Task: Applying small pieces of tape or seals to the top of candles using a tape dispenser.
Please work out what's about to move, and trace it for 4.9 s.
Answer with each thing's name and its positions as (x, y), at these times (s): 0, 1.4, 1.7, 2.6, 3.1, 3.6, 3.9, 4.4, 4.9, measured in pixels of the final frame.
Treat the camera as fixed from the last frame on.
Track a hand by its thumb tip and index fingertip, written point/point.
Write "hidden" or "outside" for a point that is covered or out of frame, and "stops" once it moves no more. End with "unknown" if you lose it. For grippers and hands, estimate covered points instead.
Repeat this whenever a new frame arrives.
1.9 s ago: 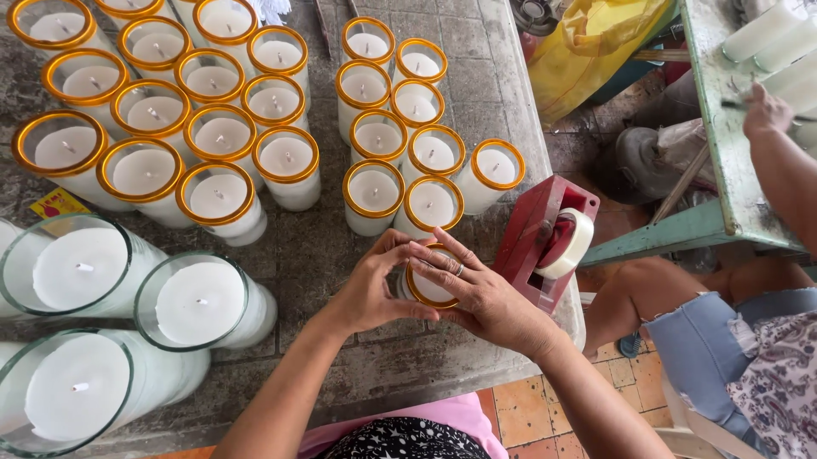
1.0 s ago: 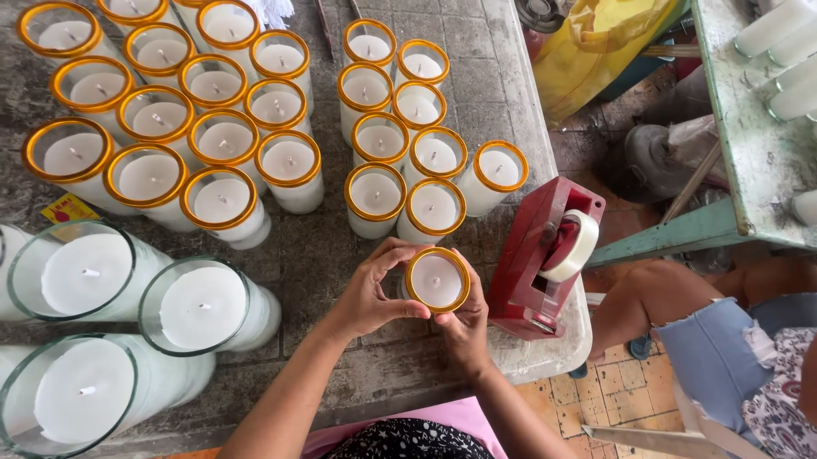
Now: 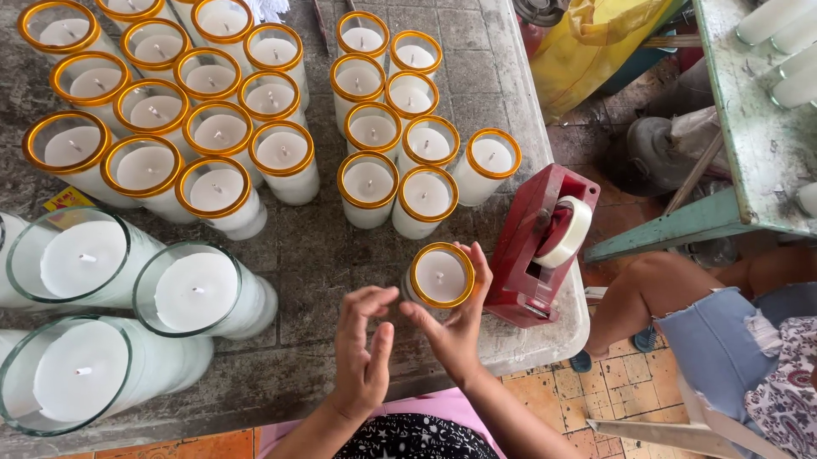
left hand: (386, 326)/(396, 295) (518, 330)/(522, 289) (491, 359)/(485, 301) (403, 331)/(393, 328) (422, 298)/(407, 308) (414, 297)/(395, 303) (417, 314)/(391, 270) (434, 305)/(429, 231) (431, 318)/(431, 236)
right hand: (408, 308)/(475, 250) (546, 321)/(549, 300) (488, 370)/(514, 310) (420, 328)/(427, 241) (418, 337)/(420, 252) (426, 307)/(414, 257) (412, 320)/(479, 239) (442, 310)/(462, 239) (447, 313)/(447, 247)

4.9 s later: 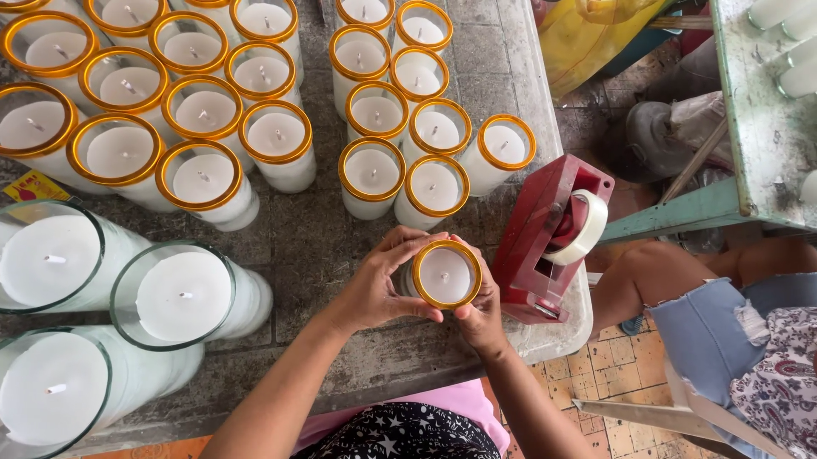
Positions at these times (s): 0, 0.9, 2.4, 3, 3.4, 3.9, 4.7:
gold-rimmed glass candle: (444, 274) (437, 285) (446, 288) stops
left hand: (445, 323)/(445, 234) (458, 326)/(413, 232) (418, 341)/(415, 273) (437, 354)/(418, 281) (560, 352)/(581, 312) (596, 306)/(590, 271) (553, 320)/(564, 291)
right hand: (461, 316)/(458, 243) (410, 320)/(453, 257) (433, 311)/(478, 254) (434, 312)/(485, 268) (561, 346)/(644, 327) (564, 325)/(607, 291) (556, 324)/(558, 302)

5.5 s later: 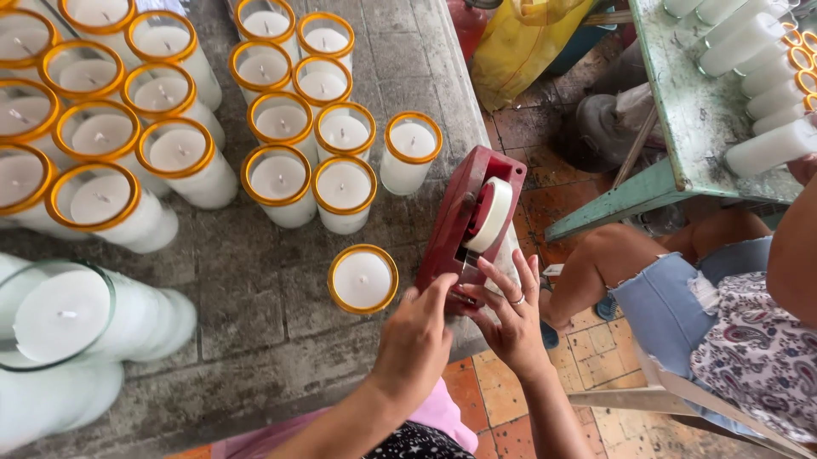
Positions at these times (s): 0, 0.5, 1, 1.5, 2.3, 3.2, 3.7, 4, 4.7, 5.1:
gold-rimmed glass candle: (363, 280) (363, 280) (363, 280) (340, 289) (330, 287) (338, 286) (346, 293) (349, 297) (345, 306) (356, 287)
left hand: (449, 326)/(457, 279) (386, 361)/(376, 292) (314, 360)/(309, 358) (312, 325)/(297, 331) (299, 335)/(293, 275) (316, 321)/(322, 248) (348, 337)/(306, 274) (345, 333)/(312, 271) (351, 344)/(315, 276) (358, 326)/(330, 261)
right hand: (468, 312)/(469, 289) (424, 358)/(448, 329) (382, 339)/(393, 295) (301, 381)/(310, 260) (319, 341)/(367, 264) (333, 329)/(390, 246) (368, 333)/(375, 266) (361, 343)/(374, 260) (320, 344)/(364, 255) (330, 321)/(371, 246)

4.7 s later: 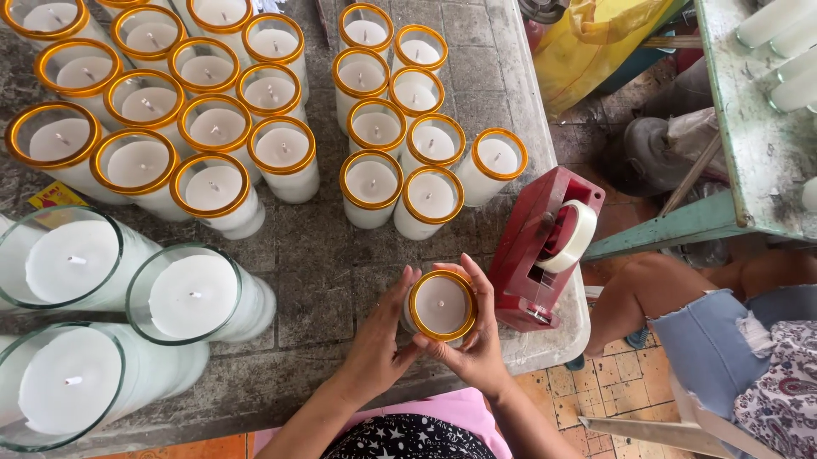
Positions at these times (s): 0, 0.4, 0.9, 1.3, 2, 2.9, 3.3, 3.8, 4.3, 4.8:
gold-rimmed glass candle: (440, 305) (449, 288) (482, 251) (491, 224) (481, 162) (492, 153) stops
gold-rimmed glass candle: (429, 200) (429, 200) (429, 200) (429, 200) (429, 200) (434, 207) (456, 265) stops
gold-rimmed glass candle: (493, 163) (493, 163) (493, 163) (493, 163) (490, 107) stops
left hand: (435, 341)/(409, 272) (438, 325)/(418, 259) (476, 283)/(458, 230) (471, 267)/(455, 221) (470, 256)/(468, 215) (397, 246)/(382, 198) (524, 319)/(542, 287) (591, 306)/(589, 274) (519, 339)/(525, 297) (482, 370)/(461, 324)
right hand: (419, 338)/(465, 258) (427, 317)/(475, 251) (473, 278)/(482, 209) (466, 260)/(501, 157) (474, 193)/(494, 101) (416, 236)/(469, 142) (499, 300)/(549, 214) (558, 322)/(602, 282) (562, 331)/(565, 309) (492, 357)/(515, 322)

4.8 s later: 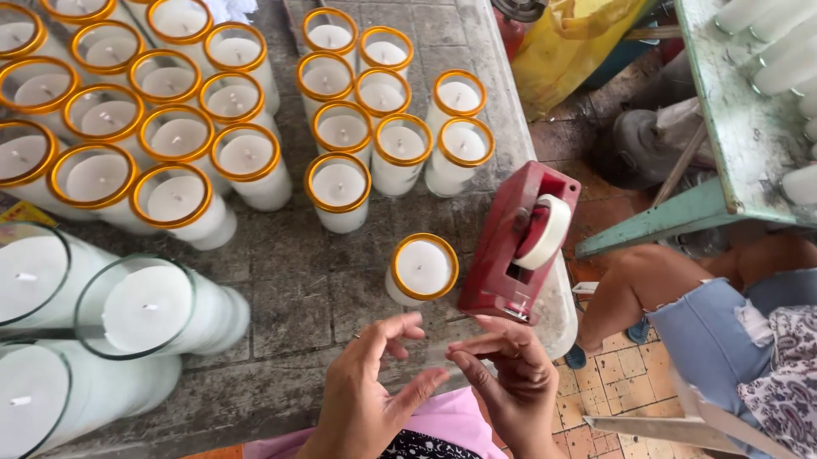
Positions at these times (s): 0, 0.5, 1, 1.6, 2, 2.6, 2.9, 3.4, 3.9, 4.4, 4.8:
gold-rimmed glass candle: (423, 269) (403, 268) (404, 269) (398, 263) (415, 265) (408, 269) (403, 269) stops
left hand: (443, 373)/(422, 327) (387, 315)/(374, 312) (384, 292)/(375, 295) (384, 319)/(380, 227) (409, 307)/(404, 221) (388, 307)/(365, 253) (512, 329)/(518, 285) (545, 326)/(530, 273) (508, 342)/(509, 288) (399, 366)/(387, 345) (340, 341)/(331, 342)
right hand: (456, 359)/(478, 322) (386, 330)/(387, 244) (391, 310)/(386, 247) (386, 319)/(449, 225) (423, 303)/(448, 236) (428, 310)/(465, 248) (505, 342)/(580, 325) (522, 325)/(549, 290) (523, 364)/(550, 309) (428, 367)/(452, 337) (365, 299)/(417, 226)

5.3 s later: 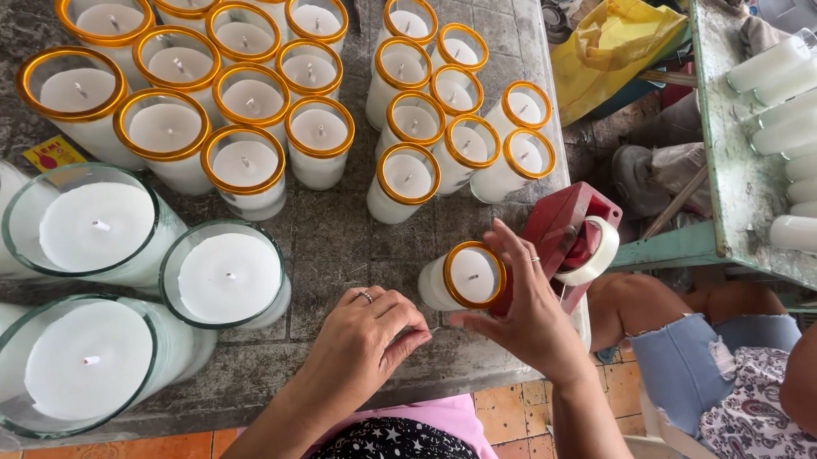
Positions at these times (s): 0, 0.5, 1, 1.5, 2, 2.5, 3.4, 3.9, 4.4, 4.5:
gold-rimmed glass candle: (467, 277) (468, 274) (461, 271) (458, 274) (454, 292) (456, 294) (470, 307) (472, 305) (471, 284) (471, 284)
left hand: (431, 333)/(417, 331) (437, 330)/(426, 326) (451, 305)/(441, 307) (447, 296)/(422, 292) (468, 334)/(463, 247) (446, 318)/(463, 259) (486, 351)/(436, 274) (501, 337)/(453, 262) (493, 383)/(486, 342) (533, 367)/(550, 334)
right hand: (458, 319)/(498, 223) (472, 315)/(496, 224) (449, 352)/(454, 247) (456, 308)/(451, 255) (436, 340)/(446, 268) (447, 333)/(448, 272) (430, 322)/(477, 284) (431, 325)/(479, 281) (486, 363)/(558, 331) (531, 369)/(610, 362)

